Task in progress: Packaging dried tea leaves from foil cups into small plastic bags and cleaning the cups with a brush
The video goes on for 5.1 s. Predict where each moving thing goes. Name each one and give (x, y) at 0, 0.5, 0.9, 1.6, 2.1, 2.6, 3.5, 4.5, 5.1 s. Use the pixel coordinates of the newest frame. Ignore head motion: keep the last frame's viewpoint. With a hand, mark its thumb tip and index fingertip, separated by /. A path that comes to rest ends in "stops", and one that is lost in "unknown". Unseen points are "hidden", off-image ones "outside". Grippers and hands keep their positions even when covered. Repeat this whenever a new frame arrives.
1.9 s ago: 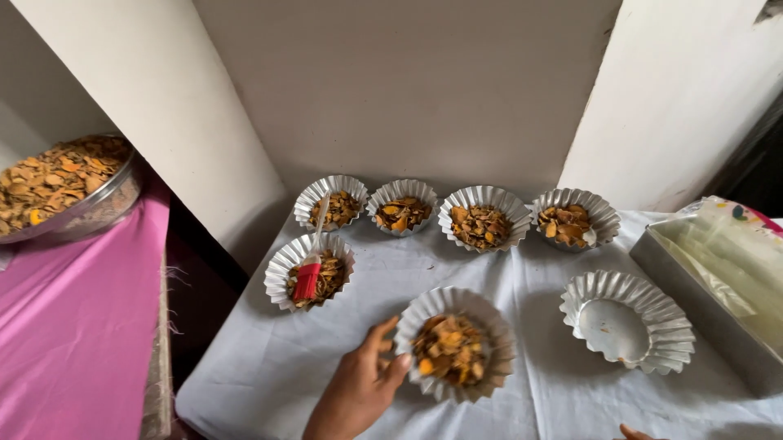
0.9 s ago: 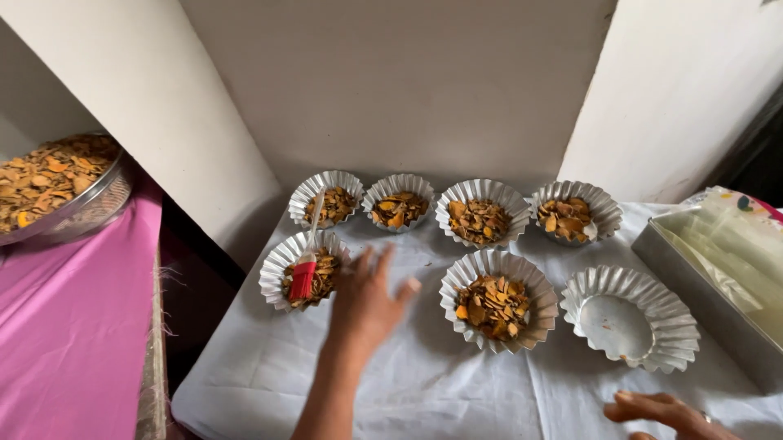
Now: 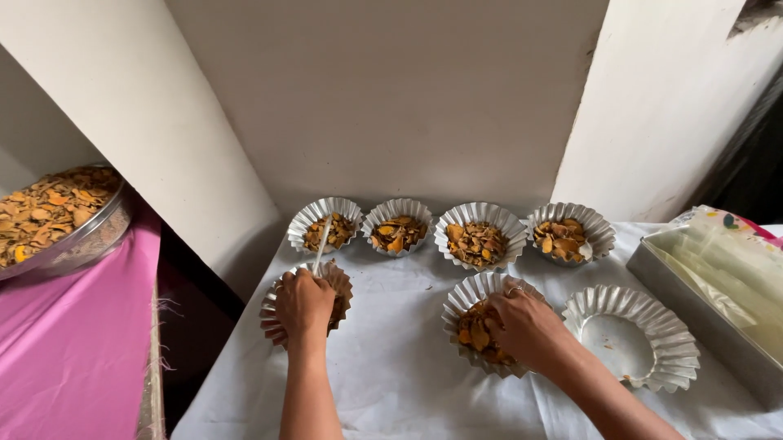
red silicone brush with clear handle: (317, 265) (273, 240) (223, 283) (444, 271) (453, 271) (442, 270) (448, 278) (431, 278) (443, 288)
pinch of dried orange slices: hidden (520, 309) (530, 298) (518, 295) (568, 311) (622, 329) stops
left hand: (316, 282)/(311, 282) (282, 260)/(279, 256) (250, 275)/(244, 279) (481, 277)/(462, 272) (481, 280)/(467, 275) (473, 277)/(457, 272) (483, 284)/(470, 278) (470, 277)/(455, 276) (482, 287)/(468, 284)
right hand: (492, 316)/(491, 314) (507, 309)/(501, 298) (524, 307)/(522, 277) (526, 299)/(521, 288) (599, 304)/(587, 297) (504, 331)/(497, 319) (576, 305)/(566, 297) (511, 313)/(505, 303) (529, 299)/(517, 295)

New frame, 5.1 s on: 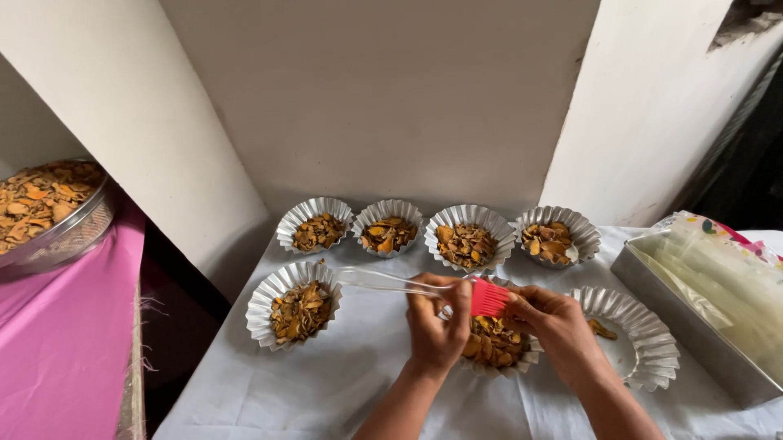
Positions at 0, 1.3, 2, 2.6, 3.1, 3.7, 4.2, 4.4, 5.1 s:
red silicone brush with clear handle: (426, 288) (413, 277) (443, 286) (443, 285) (436, 284) (430, 279) stops
left hand: (464, 288)/(450, 284) (449, 276)/(431, 272) (469, 289)/(464, 289) (474, 291)/(467, 288) (469, 285)/(458, 285) (467, 286)/(453, 284) (461, 281)/(448, 278) (462, 282)/(449, 279) (461, 277)/(447, 273)
right hand: (511, 300)/(499, 296) (465, 346)/(468, 331) (512, 300)/(506, 297) (597, 309)/(598, 318) (492, 339)/(489, 331) (542, 306)/(541, 300) (509, 324)/(515, 311) (483, 342)/(498, 338) (509, 303)/(502, 296)

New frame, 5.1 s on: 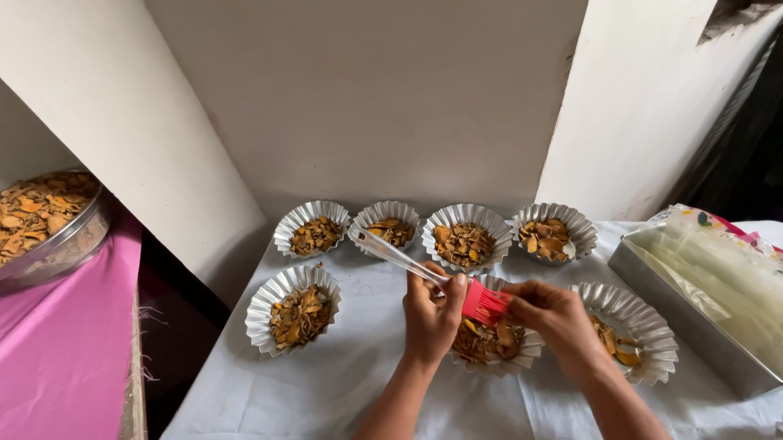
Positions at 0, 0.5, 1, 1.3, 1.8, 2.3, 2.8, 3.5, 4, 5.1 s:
red silicone brush with clear handle: (428, 275) (428, 273) (419, 268) (405, 265) (410, 272) (432, 281) (427, 275) (410, 276) (434, 282) (419, 274)
left hand: (459, 278)/(445, 273) (460, 281)/(447, 278) (447, 274)/(434, 270) (436, 269)/(423, 269) (445, 274)/(430, 272) (465, 285)/(452, 281) (461, 280)/(446, 276) (445, 270)/(426, 271) (463, 282)/(446, 282) (456, 275)/(439, 273)
right hand: (508, 302)/(502, 295) (529, 288)/(522, 279) (569, 300)/(575, 295) (482, 330)/(489, 304) (493, 322)/(491, 309) (512, 301)/(503, 303) (599, 315)/(609, 330) (490, 310)/(499, 310) (501, 308)/(503, 302) (500, 331)/(508, 333)

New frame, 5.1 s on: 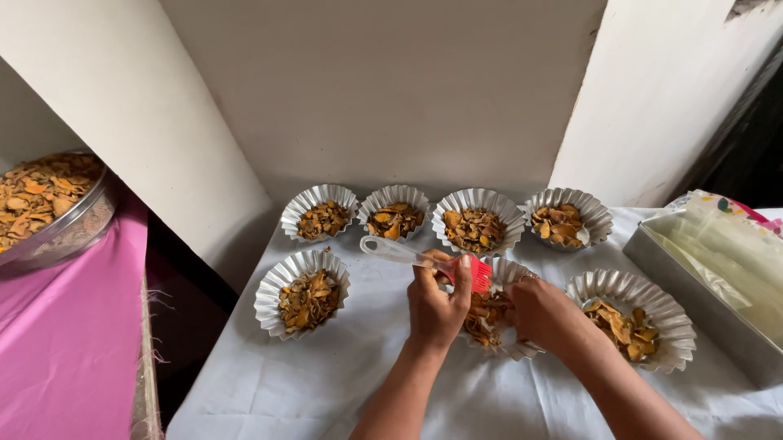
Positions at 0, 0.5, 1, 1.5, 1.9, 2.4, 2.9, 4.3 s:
red silicone brush with clear handle: (427, 262) (419, 262) (443, 268) (427, 261) (415, 259) (421, 259) (419, 261) (433, 256)
left hand: (465, 263)/(448, 260) (462, 262)/(441, 261) (475, 271)/(463, 269) (464, 263)/(447, 262) (454, 258)/(437, 257) (458, 257)/(438, 258) (461, 260)/(441, 260) (461, 262)/(448, 261)
right hand: (507, 319)/(516, 321) (506, 305)/(503, 292) (520, 291)/(510, 291) (597, 315)/(603, 289) (468, 336)/(465, 299) (500, 304)/(495, 295) (504, 290)/(502, 281) (505, 331)/(505, 329)

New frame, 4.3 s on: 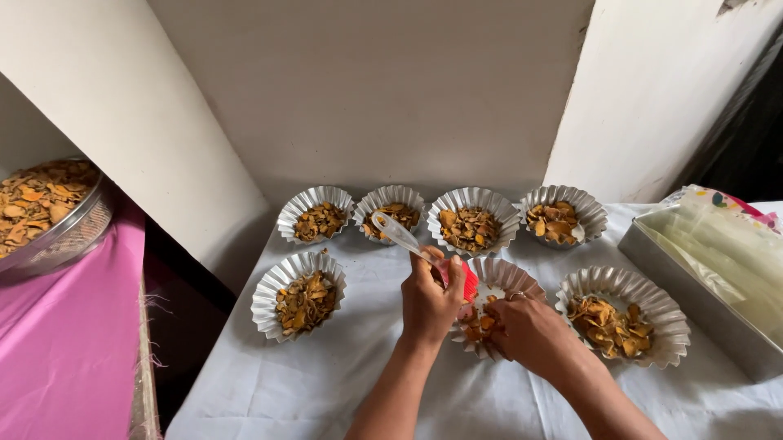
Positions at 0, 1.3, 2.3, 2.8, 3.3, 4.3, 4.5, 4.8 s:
red silicone brush with clear handle: (427, 257) (421, 255) (418, 255) (413, 263) (437, 256) (482, 271) (475, 269) (428, 250)
left hand: (455, 262)/(442, 261) (454, 259)/(440, 258) (450, 258)/(432, 257) (453, 260)/(434, 260) (473, 266)/(459, 261) (500, 283)/(482, 268) (492, 286)/(479, 275) (463, 256)/(447, 253)
right hand: (501, 330)/(501, 329) (593, 300)/(586, 301) (496, 307)/(494, 301) (504, 281)/(499, 272) (592, 295)/(586, 293) (573, 283)/(561, 276) (566, 282)/(555, 277) (523, 294)/(517, 285)

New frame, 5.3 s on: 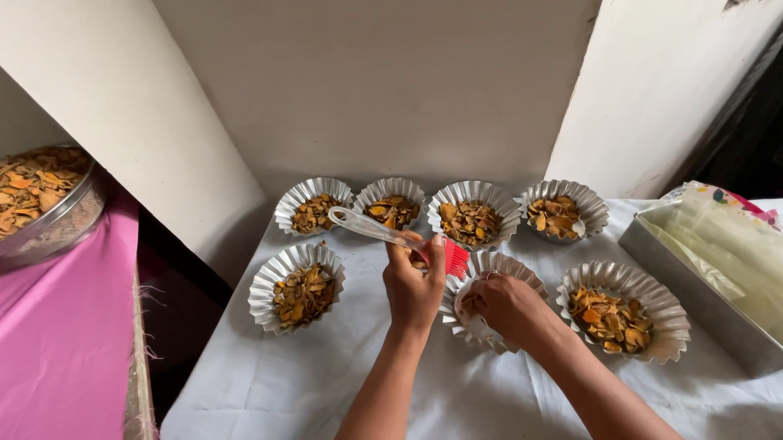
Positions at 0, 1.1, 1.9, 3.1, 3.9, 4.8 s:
red silicone brush with clear handle: (404, 240) (422, 240) (443, 245) (399, 238) stops
left hand: (439, 241)/(419, 242) (458, 246)/(444, 242) (469, 260)/(458, 254) (432, 236)/(412, 239) (440, 239)/(423, 239) (443, 239)/(423, 242)
right hand: (477, 304)/(474, 302) (584, 286)/(578, 274) (555, 279)/(540, 261) (463, 302)/(462, 302) (535, 267)/(527, 259) (509, 286)/(504, 266)

